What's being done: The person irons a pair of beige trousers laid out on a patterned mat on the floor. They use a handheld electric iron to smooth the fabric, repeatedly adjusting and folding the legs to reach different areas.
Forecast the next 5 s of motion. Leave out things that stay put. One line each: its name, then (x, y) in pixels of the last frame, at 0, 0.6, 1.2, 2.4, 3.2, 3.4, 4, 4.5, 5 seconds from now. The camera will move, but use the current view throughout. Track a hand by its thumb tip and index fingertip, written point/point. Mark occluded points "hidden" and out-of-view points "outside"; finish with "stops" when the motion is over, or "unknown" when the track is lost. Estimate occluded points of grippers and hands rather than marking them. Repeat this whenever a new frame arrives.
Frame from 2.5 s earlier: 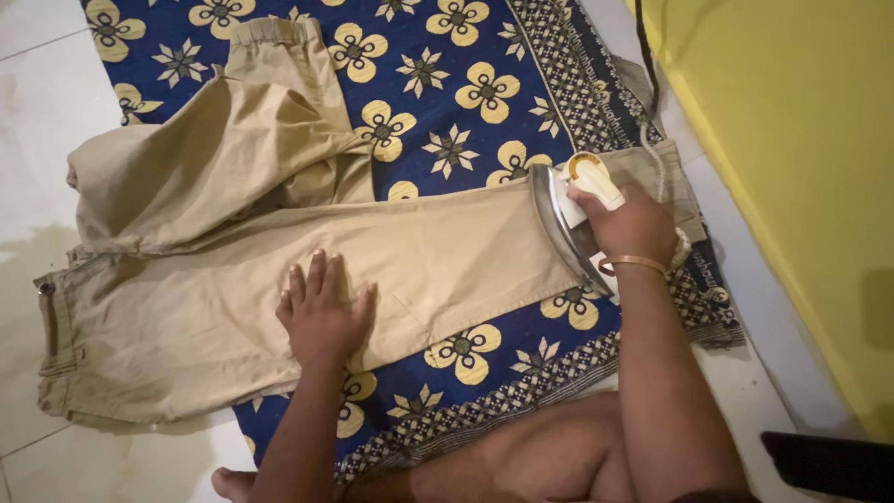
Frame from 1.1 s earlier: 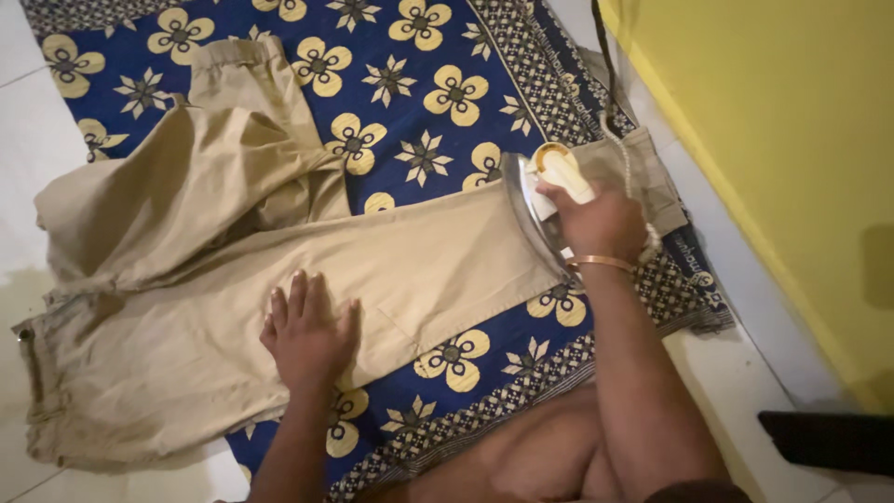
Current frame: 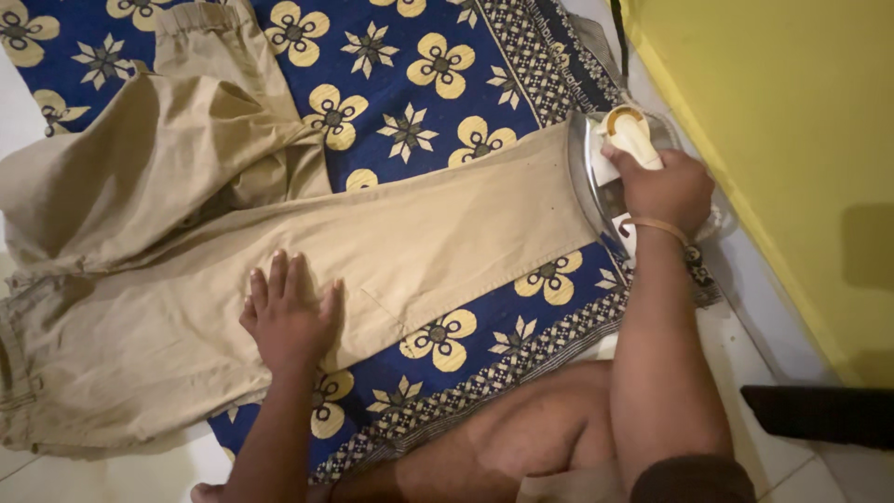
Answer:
white electric iron: (623, 170) (506, 244) (504, 255) (494, 261) (508, 255) (515, 222) (488, 255) (479, 240) (469, 271)
left hand: (336, 286)/(296, 255) (329, 290)/(289, 258) (327, 289)/(291, 257) (419, 325)/(391, 272) (419, 322)/(390, 271) (416, 321)/(390, 271) (419, 327)/(386, 269) stops
right hand: (603, 152)/(644, 170) (505, 269)/(517, 221) (490, 262)/(516, 233) (486, 240)/(515, 244) (504, 226)/(528, 231) (526, 179)/(542, 203) (479, 230)/(510, 224) (474, 205)/(502, 210) (451, 257)/(477, 253)

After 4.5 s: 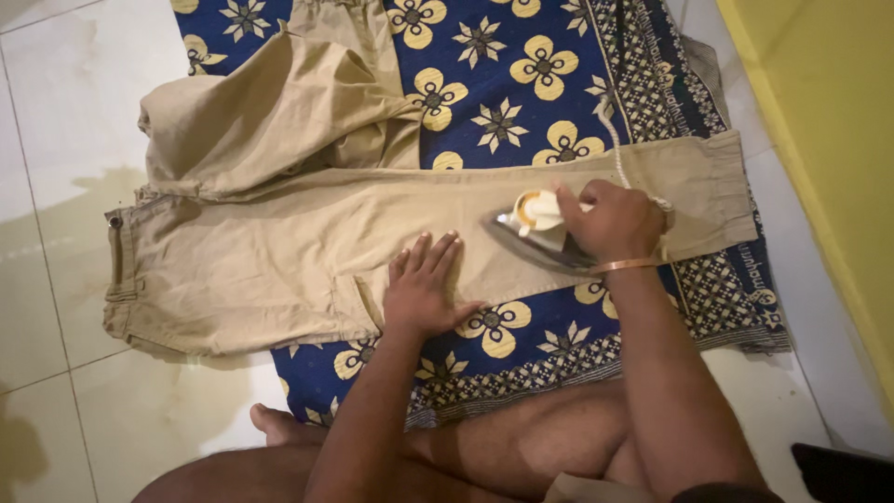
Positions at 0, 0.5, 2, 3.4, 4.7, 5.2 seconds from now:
white electric iron: (556, 226) (558, 249) (583, 202) (649, 190) (609, 272) (622, 303)
right hand: (559, 190)/(584, 201) (529, 235)/(553, 238) (585, 166)/(611, 196) (553, 231)/(591, 215) (597, 233)/(627, 245) (649, 265)/(668, 280)

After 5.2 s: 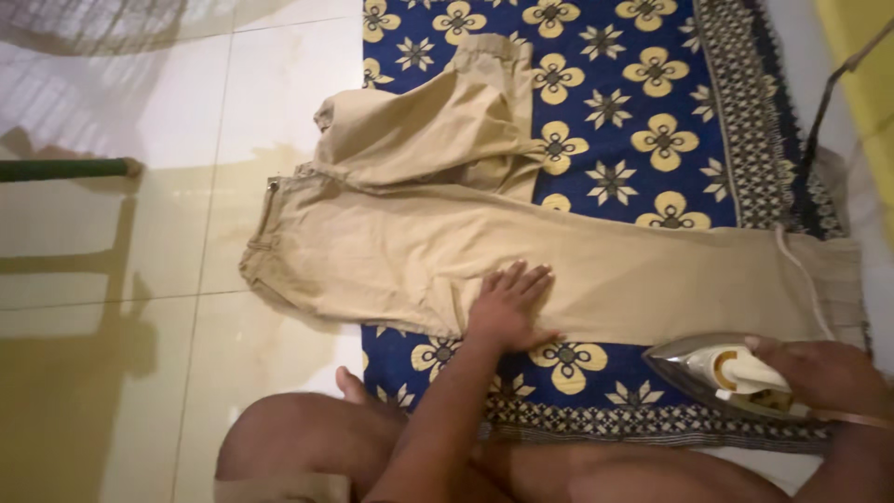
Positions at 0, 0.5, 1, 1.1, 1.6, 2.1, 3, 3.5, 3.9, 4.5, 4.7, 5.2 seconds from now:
white electric iron: (740, 376) (775, 405) (697, 387) stops
beige trousers: (433, 212) (433, 212) (433, 212) (433, 212) (433, 212) (454, 216) (415, 223) (481, 185) (478, 185) (468, 187) (464, 184) (474, 214)
left hand: (562, 337)/(549, 271) (567, 335)/(554, 269) (564, 336)/(551, 273) (564, 334)/(550, 274) (498, 288)/(498, 265) (320, 322)/(344, 284) (247, 278)/(248, 268) (293, 112)/(275, 88) (297, 223)/(260, 214) (271, 209)/(269, 196) (267, 220)/(276, 205) (305, 258)/(296, 248)
right hand: (759, 355)/(777, 378) (794, 403)/(797, 407) (632, 309)/(637, 297) (620, 308)/(631, 286) (683, 341)/(690, 322) (706, 359)/(699, 322) (782, 274)/(779, 266) (734, 161)/(737, 152) (665, 266)/(685, 245) (745, 248)/(738, 240) (763, 256)/(759, 247) (683, 306)/(706, 271)

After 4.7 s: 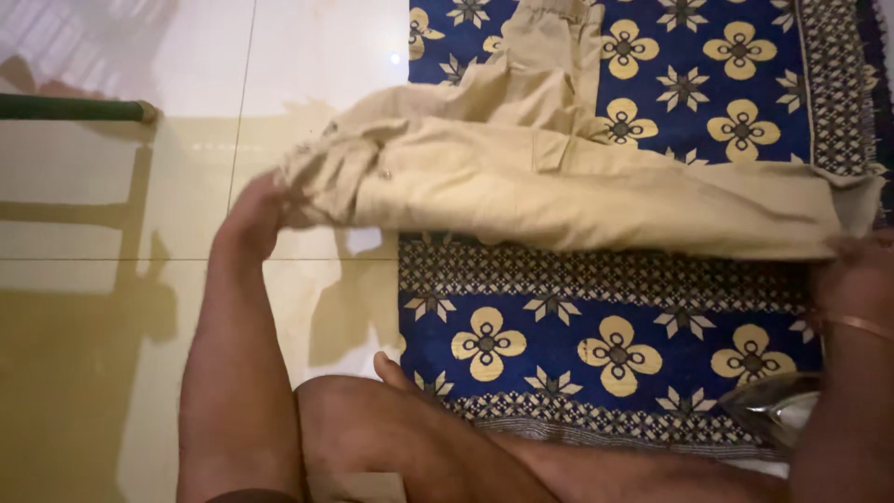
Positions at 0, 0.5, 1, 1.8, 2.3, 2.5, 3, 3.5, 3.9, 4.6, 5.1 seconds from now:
beige trousers: (517, 165) (522, 198) (523, 199) (521, 192) (521, 198) (526, 196) (515, 141) (516, 163) (487, 239) (489, 240) (539, 210)
left hand: (299, 186)/(308, 170) (333, 230)/(320, 218) (406, 253)/(397, 162) (403, 227)/(404, 202) (407, 230)/(405, 195) (409, 233)/(398, 188) (330, 114)/(317, 101) (334, 188)/(319, 155) (373, 297)/(390, 265) (409, 277)/(405, 252) (519, 202)/(513, 161)
right hand: (819, 268)/(814, 259) (732, 315)/(760, 280) (686, 249)/(723, 168) (730, 236)/(736, 240) (699, 247)/(715, 212) (712, 242)/(713, 231) (809, 203)/(800, 204) (817, 255)/(814, 254) (786, 291)/(782, 286) (751, 278)/(742, 258) (674, 269)/(664, 246)

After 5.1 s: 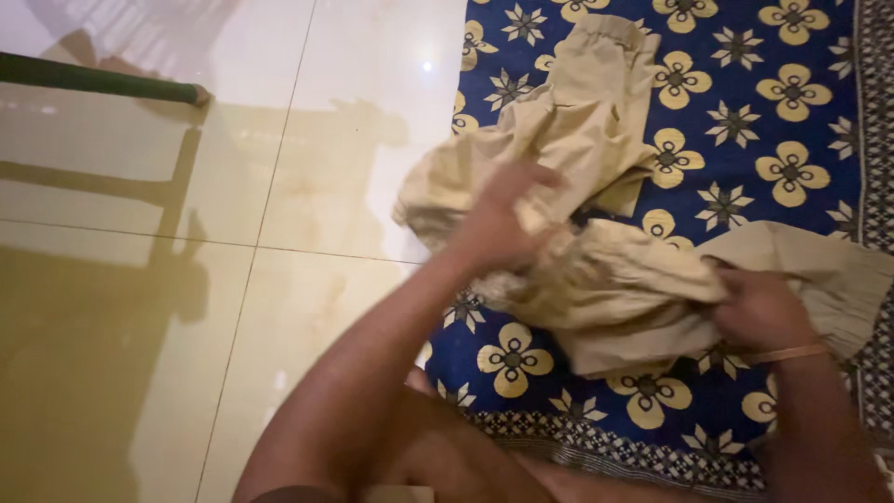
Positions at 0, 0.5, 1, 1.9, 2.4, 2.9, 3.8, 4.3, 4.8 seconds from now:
beige trousers: (573, 235) (564, 237) (563, 240) (557, 259) (605, 215) (629, 261) (600, 376) outside (791, 206)
left hand: (562, 228)/(560, 186) (491, 265)/(492, 254) (499, 241)/(495, 235) (444, 247)/(425, 248) (646, 261)/(648, 263) (561, 227)/(534, 185) (554, 234)/(559, 227) outside (460, 239)/(470, 234)
right hand: (705, 308)/(696, 284) (635, 322)/(662, 216) (636, 313)/(647, 251) (667, 334)/(647, 315) (600, 294)/(653, 209) (668, 341)/(753, 296) (834, 498)/(761, 422) outside (892, 328)/(877, 316)

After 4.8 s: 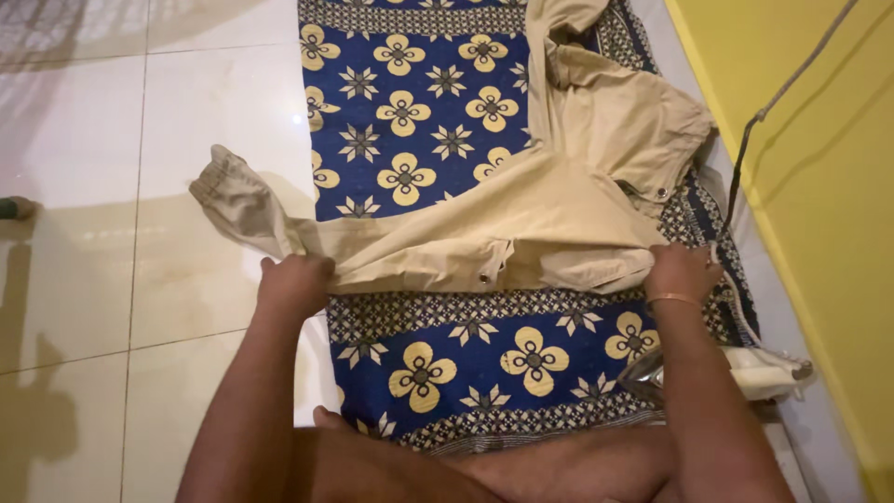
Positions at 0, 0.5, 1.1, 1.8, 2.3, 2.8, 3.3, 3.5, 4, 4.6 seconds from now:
beige trousers: (566, 189) (579, 197) (561, 209) (537, 208) (556, 201) (560, 191) (553, 201) (557, 197) (552, 198) (558, 214)
left hand: (315, 287)/(326, 279) (315, 336)/(314, 324) (301, 281)/(268, 250) (125, 294)/(120, 280) (272, 283)/(241, 250) (295, 246)/(297, 238) (388, 323)/(391, 302) (373, 290)/(379, 281) (379, 288)/(368, 268) (341, 327)/(340, 305)
right hand: (662, 260)/(652, 254) (723, 270)/(725, 247) (537, 311)/(543, 269) (523, 319)/(542, 280) (547, 303)/(556, 274) (576, 339)/(579, 255) (583, 278)/(583, 274) (588, 269)/(585, 264) (562, 296)/(579, 259) (721, 280)/(718, 270)

